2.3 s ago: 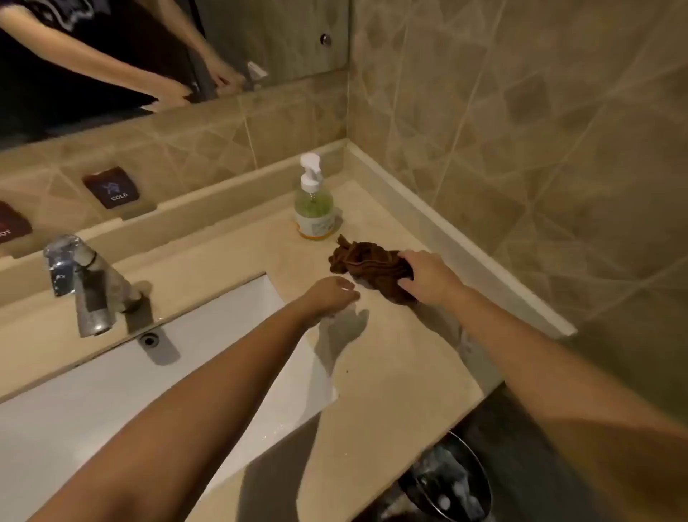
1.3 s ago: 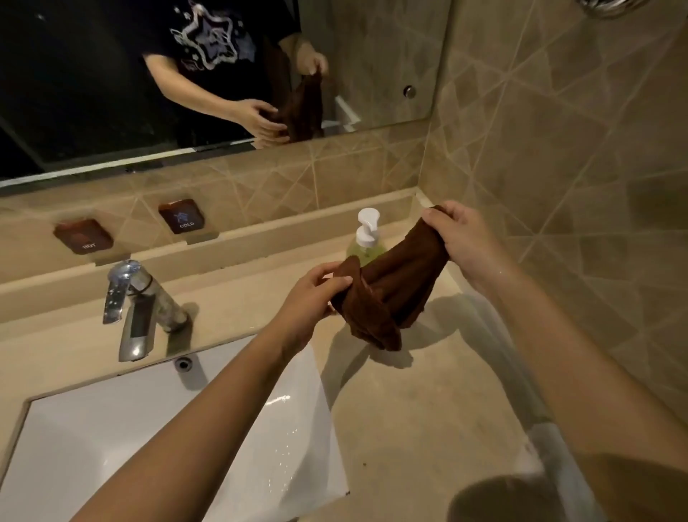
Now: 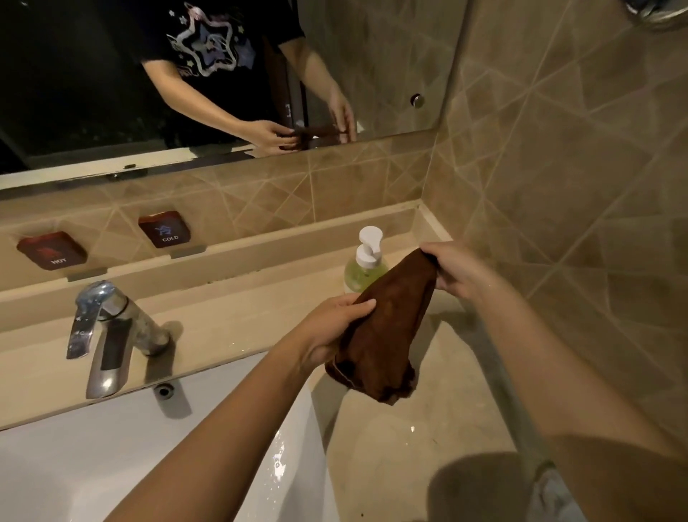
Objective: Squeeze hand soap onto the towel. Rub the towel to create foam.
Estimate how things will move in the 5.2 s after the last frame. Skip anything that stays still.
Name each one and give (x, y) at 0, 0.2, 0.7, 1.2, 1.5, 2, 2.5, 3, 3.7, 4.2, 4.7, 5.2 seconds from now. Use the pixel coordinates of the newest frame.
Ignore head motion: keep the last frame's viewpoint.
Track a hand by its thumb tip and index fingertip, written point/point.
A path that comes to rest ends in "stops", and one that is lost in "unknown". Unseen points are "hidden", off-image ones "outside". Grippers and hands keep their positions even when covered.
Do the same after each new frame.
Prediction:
brown towel: (384, 328) (376, 322) (370, 319) (370, 318) (372, 319) (368, 316) (344, 333) (229, 412) (36, 466) outside (61, 513) (53, 520)
left hand: (374, 305)/(387, 306) (362, 284)/(376, 282) (356, 272)/(373, 268) (358, 268)/(375, 264) (359, 269)/(375, 263) (353, 273)/(370, 264) (316, 273)/(341, 278) (191, 321)/(237, 335) outside/(25, 351) outside (29, 383)/(61, 403) (23, 388)/(78, 406)
right hand: (416, 247)/(412, 251) (402, 248)/(405, 259) (336, 214)/(342, 246) (344, 220)/(344, 246) (344, 220)/(347, 248) (361, 188)/(352, 212) (358, 269)/(374, 288) (201, 317)/(210, 348) (10, 313)/outside outside (16, 367)/(44, 403) (24, 369)/(48, 408)

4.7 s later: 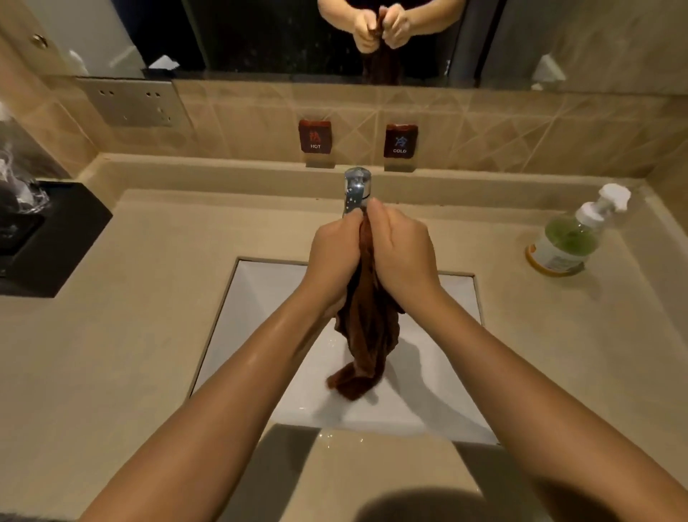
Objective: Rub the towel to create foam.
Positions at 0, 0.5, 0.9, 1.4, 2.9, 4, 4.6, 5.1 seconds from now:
brown towel: (368, 312) (364, 314) (352, 324) (362, 286) (373, 302) (380, 294) (366, 315) (373, 319)
left hand: (365, 214)/(384, 236) (365, 215)/(387, 244) (357, 217)/(374, 240) (359, 211)/(380, 228) (379, 209)/(404, 236) (396, 247)/(410, 242) (379, 212)/(401, 238) (383, 208)/(407, 248)
right hand: (372, 196)/(365, 233) (376, 200)/(371, 237) (348, 225)/(355, 250) (405, 197)/(407, 241) (396, 197)/(389, 231) (412, 243)/(408, 256) (377, 230)/(383, 260) (389, 223)/(392, 255)

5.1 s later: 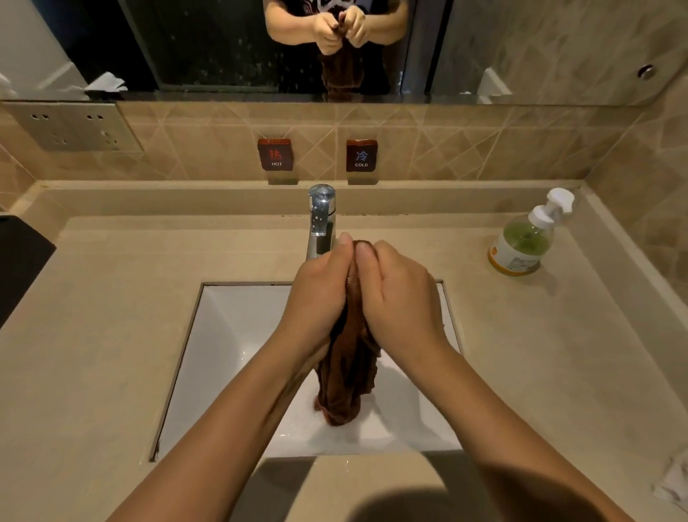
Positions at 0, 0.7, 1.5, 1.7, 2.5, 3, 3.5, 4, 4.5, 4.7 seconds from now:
brown towel: (348, 344) (351, 351) (350, 338) (354, 309) (356, 310) (355, 350) (366, 325) (371, 313) (356, 338) (363, 333)
left hand: (349, 230)/(376, 267) (349, 234)/(373, 274) (355, 227)/(380, 259) (354, 220)/(378, 247) (315, 223)/(347, 239) (355, 238)/(371, 258) (367, 249)/(394, 262) (354, 244)/(378, 260) (350, 227)/(380, 259) (367, 239)/(390, 261)
right hand: (356, 247)/(362, 277) (366, 227)/(357, 263) (364, 215)/(360, 255) (390, 194)/(379, 230) (392, 212)/(390, 253) (353, 230)/(348, 276) (377, 206)/(381, 248) (416, 206)/(407, 239) (364, 233)/(362, 279) (376, 222)/(377, 268)

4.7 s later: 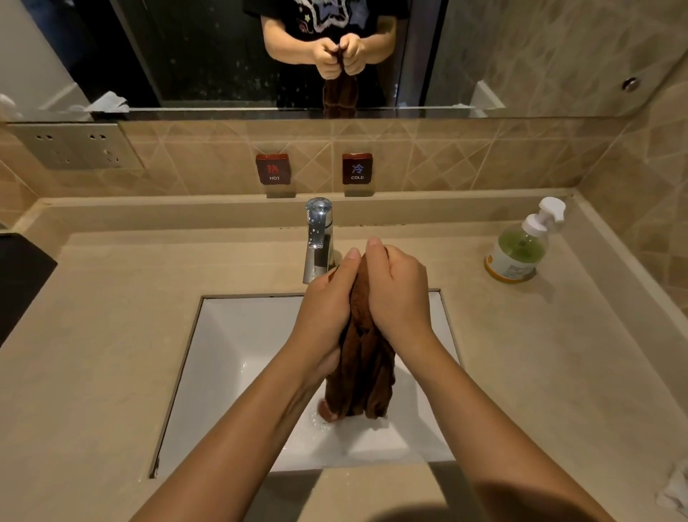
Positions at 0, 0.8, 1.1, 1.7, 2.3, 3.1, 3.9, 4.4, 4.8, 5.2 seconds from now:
brown towel: (360, 344) (354, 379) (352, 354) (331, 348) (309, 355) (327, 388) (339, 371) (337, 377) (346, 376) (348, 377)
left hand: (362, 252)/(385, 273) (347, 290)/(372, 311) (327, 284)/(357, 304) (285, 282)/(302, 291) (280, 296)/(295, 307) (322, 301)/(332, 313) (337, 299)/(352, 313) (334, 305)/(341, 315) (339, 305)/(349, 312) (342, 301)/(355, 314)
right hand: (370, 235)/(372, 280) (359, 275)/(353, 310) (381, 265)/(377, 291) (353, 298)/(347, 308) (359, 301)/(345, 299) (326, 306)/(321, 319) (343, 290)/(331, 311) (331, 291)/(323, 307) (344, 279)/(332, 299) (343, 279)/(332, 301)

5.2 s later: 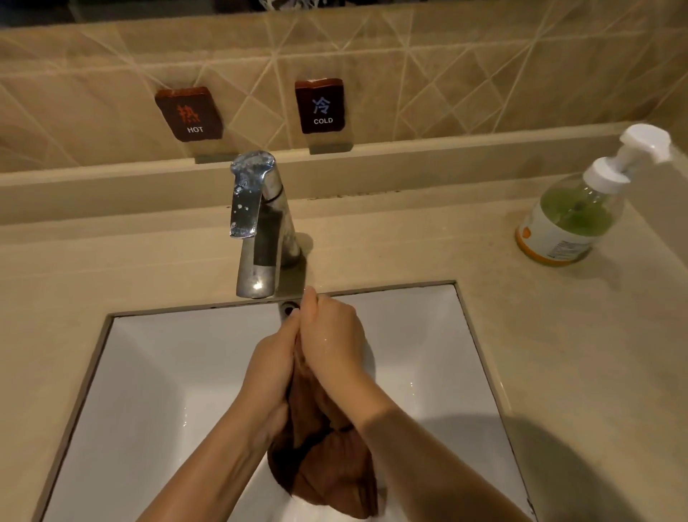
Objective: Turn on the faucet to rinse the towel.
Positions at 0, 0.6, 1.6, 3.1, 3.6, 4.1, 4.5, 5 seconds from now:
brown towel: (320, 436) (302, 408) (299, 412) (301, 425) (294, 430) (302, 466) (307, 467) (309, 454)
chrome faucet lever: (248, 192) (248, 192) (253, 178) (258, 182) (263, 177) stops
left hand: (309, 313)/(331, 331) (270, 314)/(289, 309) (271, 315)/(295, 313) (271, 335)/(293, 339) (253, 335)/(286, 343) (262, 335)/(292, 353) (277, 339)/(297, 349) (276, 341)/(301, 353)
right hand: (308, 280)/(296, 312) (272, 182)/(258, 236) (237, 151)/(224, 182) (235, 151)/(202, 170) (274, 361)/(280, 358) (278, 347)/(280, 355) (279, 343)/(282, 350) (288, 333)/(283, 352)

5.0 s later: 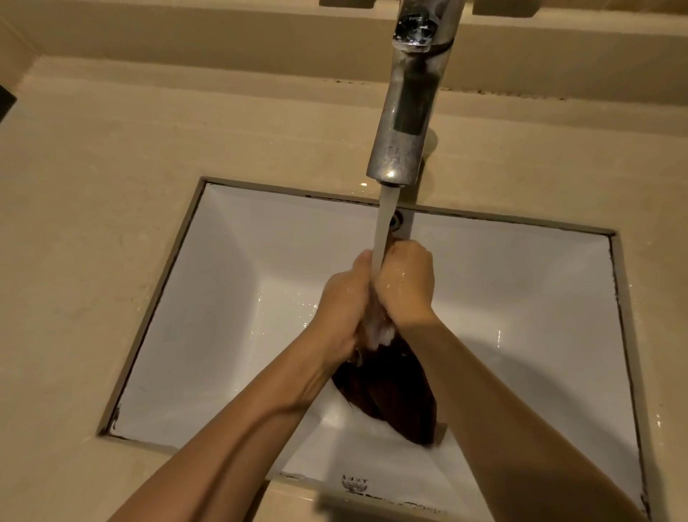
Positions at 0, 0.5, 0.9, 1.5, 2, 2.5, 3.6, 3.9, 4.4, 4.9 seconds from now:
brown towel: (385, 371) (386, 375) (378, 384) (385, 378) (385, 385) (384, 366) (379, 374) (385, 374) (382, 367) (370, 342)
left hand: (373, 249)/(398, 269) (375, 265)/(386, 274) (365, 264)/(381, 270) (386, 276)/(402, 303) (378, 281)/(397, 311) (379, 273)/(401, 297) (356, 249)/(388, 274) (381, 262)/(405, 280) (365, 251)/(397, 257) (344, 246)/(358, 251)
right hand: (381, 245)/(372, 264) (385, 243)/(373, 265) (355, 277)/(351, 303) (394, 256)/(372, 295) (399, 274)/(380, 293) (391, 253)/(373, 296) (384, 246)/(368, 278) (392, 243)/(373, 272) (360, 245)/(372, 252) (354, 293)/(350, 290)

